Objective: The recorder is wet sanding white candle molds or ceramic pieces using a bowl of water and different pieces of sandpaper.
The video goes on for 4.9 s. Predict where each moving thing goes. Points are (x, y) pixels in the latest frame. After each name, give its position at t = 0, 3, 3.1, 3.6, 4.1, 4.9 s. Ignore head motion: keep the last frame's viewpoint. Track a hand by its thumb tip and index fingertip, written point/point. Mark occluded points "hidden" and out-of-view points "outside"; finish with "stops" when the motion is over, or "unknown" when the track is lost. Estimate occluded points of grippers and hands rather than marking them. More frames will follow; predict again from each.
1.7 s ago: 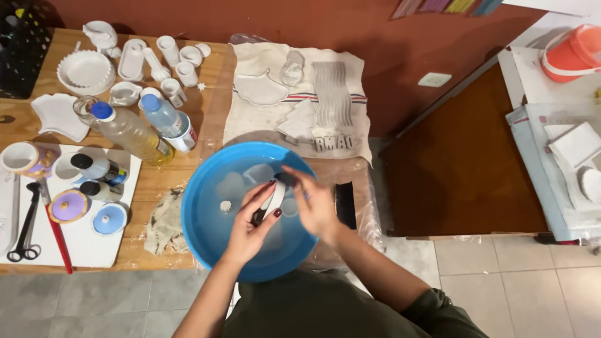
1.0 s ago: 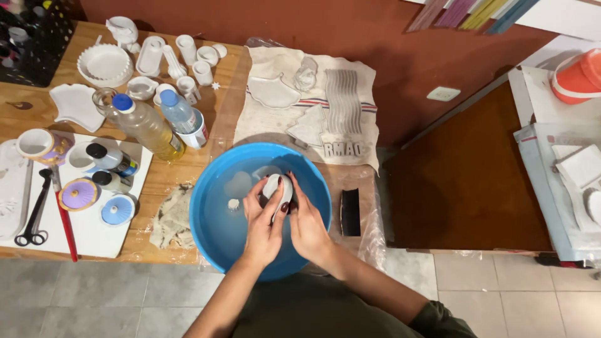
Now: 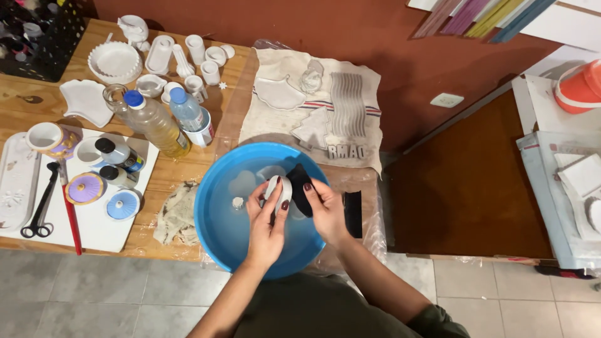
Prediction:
white oval tray: (281, 194) (310, 210) (309, 208) (317, 208) (312, 213) (319, 215)
black sandpaper with yellow backing: (300, 189) (345, 190) (343, 188) (347, 192) (341, 194) (328, 212)
left hand: (286, 205)/(281, 183) (308, 197)/(315, 190) (319, 193)/(326, 187) (325, 201)/(332, 189) stops
right hand: (304, 189)/(299, 189) (342, 224)/(358, 202) (342, 223)/(362, 202) (344, 219)/(367, 201) (339, 227)/(363, 203) (333, 227)/(347, 201)

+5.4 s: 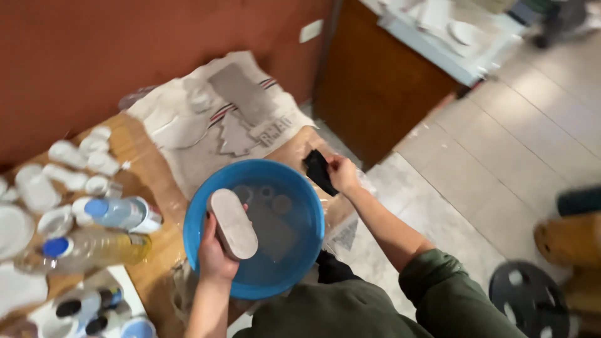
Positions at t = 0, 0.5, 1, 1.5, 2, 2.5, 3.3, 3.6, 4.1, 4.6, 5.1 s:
white oval tray: (233, 223) (259, 228) (253, 233) (246, 257) (245, 237) (236, 223) (249, 261) (240, 247) (244, 236) (242, 250) (242, 246)
black sandpaper with yellow backing: (320, 172) (306, 185) stops
left hand: (208, 214)/(222, 198) (272, 235)/(249, 218) (263, 239)/(244, 225) (224, 257)/(234, 241) (217, 247)/(239, 220) (267, 230)/(237, 217) (232, 268)/(239, 249) (242, 256)/(243, 241) (233, 247)/(240, 229) (226, 258)/(236, 240) (227, 255)/(234, 238)
right hand: (331, 165)/(327, 159) (285, 187)/(273, 176) (268, 222)/(264, 222) (243, 212)/(243, 218) (260, 282)/(234, 259) (241, 202)/(222, 225) (246, 228)/(245, 232) (244, 255)/(228, 239) (247, 256)/(222, 229) (256, 236)/(256, 241) (252, 258)/(231, 232)

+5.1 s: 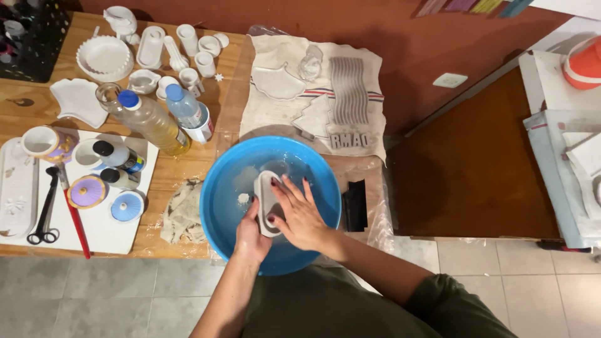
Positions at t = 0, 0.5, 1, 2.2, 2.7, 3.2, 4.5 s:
white oval tray: (269, 203) (280, 195) (275, 208) (272, 214) (271, 205) (286, 197) (281, 109)
left hand: (253, 200)/(268, 191) (277, 199)/(275, 188) (275, 217)/(268, 216) (255, 224)/(244, 217) (255, 230)/(246, 218) (251, 217)/(255, 208) (240, 213)/(238, 201)
right hand: (273, 220)/(274, 186) (300, 197)/(302, 182) (286, 194)/(289, 186) (285, 198)/(283, 193) (291, 198)/(284, 192) (316, 194)/(316, 192) (283, 138)/(284, 125)

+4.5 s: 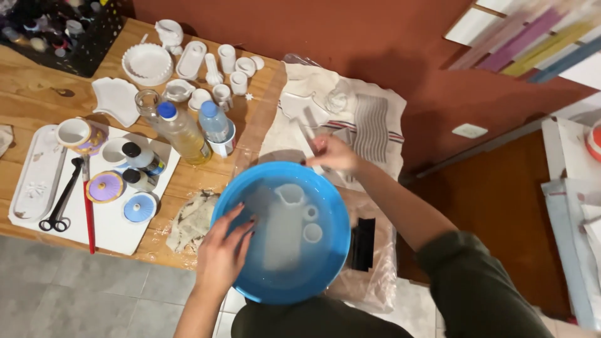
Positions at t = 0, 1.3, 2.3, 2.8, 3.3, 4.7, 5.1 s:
white oval tray: (308, 138) (290, 141) stops
black sandpaper with yellow backing: (362, 244) (362, 244) (375, 238) (348, 226) (362, 228) (366, 242) (366, 242)
black sandpaper with yellow backing: hidden hidden hidden hidden hidden (382, 231) (311, 209)
white shell-shaped dish: (290, 194) (289, 205) (292, 239) (288, 244) (272, 245) (276, 245) (280, 235)
left hand: (252, 236)/(253, 224) (265, 227)/(271, 221) (276, 219)/(296, 213) (273, 217)/(292, 214) (267, 222)/(276, 219) (272, 223)/(281, 222) (264, 218)/(279, 213)
right hand: (305, 166)/(307, 153) (307, 203)/(300, 197) (365, 247)/(377, 247) (355, 229)/(350, 218) (364, 244)/(363, 238) (379, 236)/(385, 227) (332, 233)/(323, 212)

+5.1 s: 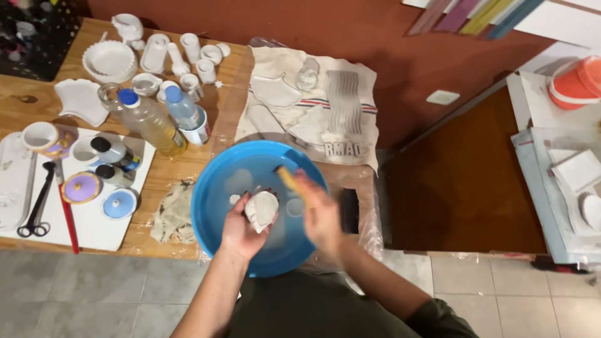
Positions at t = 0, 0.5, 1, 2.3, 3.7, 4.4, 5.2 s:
black sandpaper with yellow backing: (287, 178) (257, 196) (257, 198) (256, 195) (258, 190) (262, 187) (296, 180)
white shell-shaped dish: (261, 209) (254, 213) (260, 217) (261, 214) (256, 203) (250, 185) (248, 181)
left hand: (245, 195)/(258, 189) (240, 194)/(255, 186) (247, 194)/(261, 188) (255, 193)/(269, 192) (244, 187)/(254, 177) (250, 184)/(239, 172) (232, 176)/(232, 160)
right hand: (310, 199)/(298, 179) (271, 215)/(254, 199) (275, 212)/(253, 199) (276, 219)/(254, 212) (279, 203)/(262, 183) (274, 195)/(263, 174) (308, 175)/(298, 167)

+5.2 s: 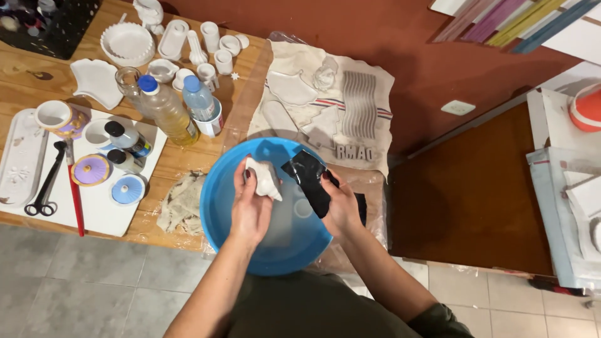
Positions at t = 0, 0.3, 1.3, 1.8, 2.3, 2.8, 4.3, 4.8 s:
black sandpaper with yellow backing: (311, 182) (297, 192) (282, 189) (283, 192) (282, 192) (277, 188) (283, 201) (285, 176)
white shell-shaped dish: (264, 179) (272, 188) (271, 190) (272, 191) (270, 191) (280, 209) (269, 197) (273, 195)
left hand: (249, 173)/(249, 157) (265, 176)/(267, 166) (265, 180)/(265, 176) (264, 179)/(267, 178) (258, 177)/(271, 177) (262, 176)/(283, 172) (258, 176)/(278, 177) (256, 178)/(273, 176)
right hand: (324, 178)/(314, 169) (307, 187)/(298, 173) (290, 202)/(283, 177) (290, 208)/(282, 182) (291, 210)/(282, 187) (300, 204)/(282, 190) (301, 218)/(286, 207) (300, 191)/(287, 173)

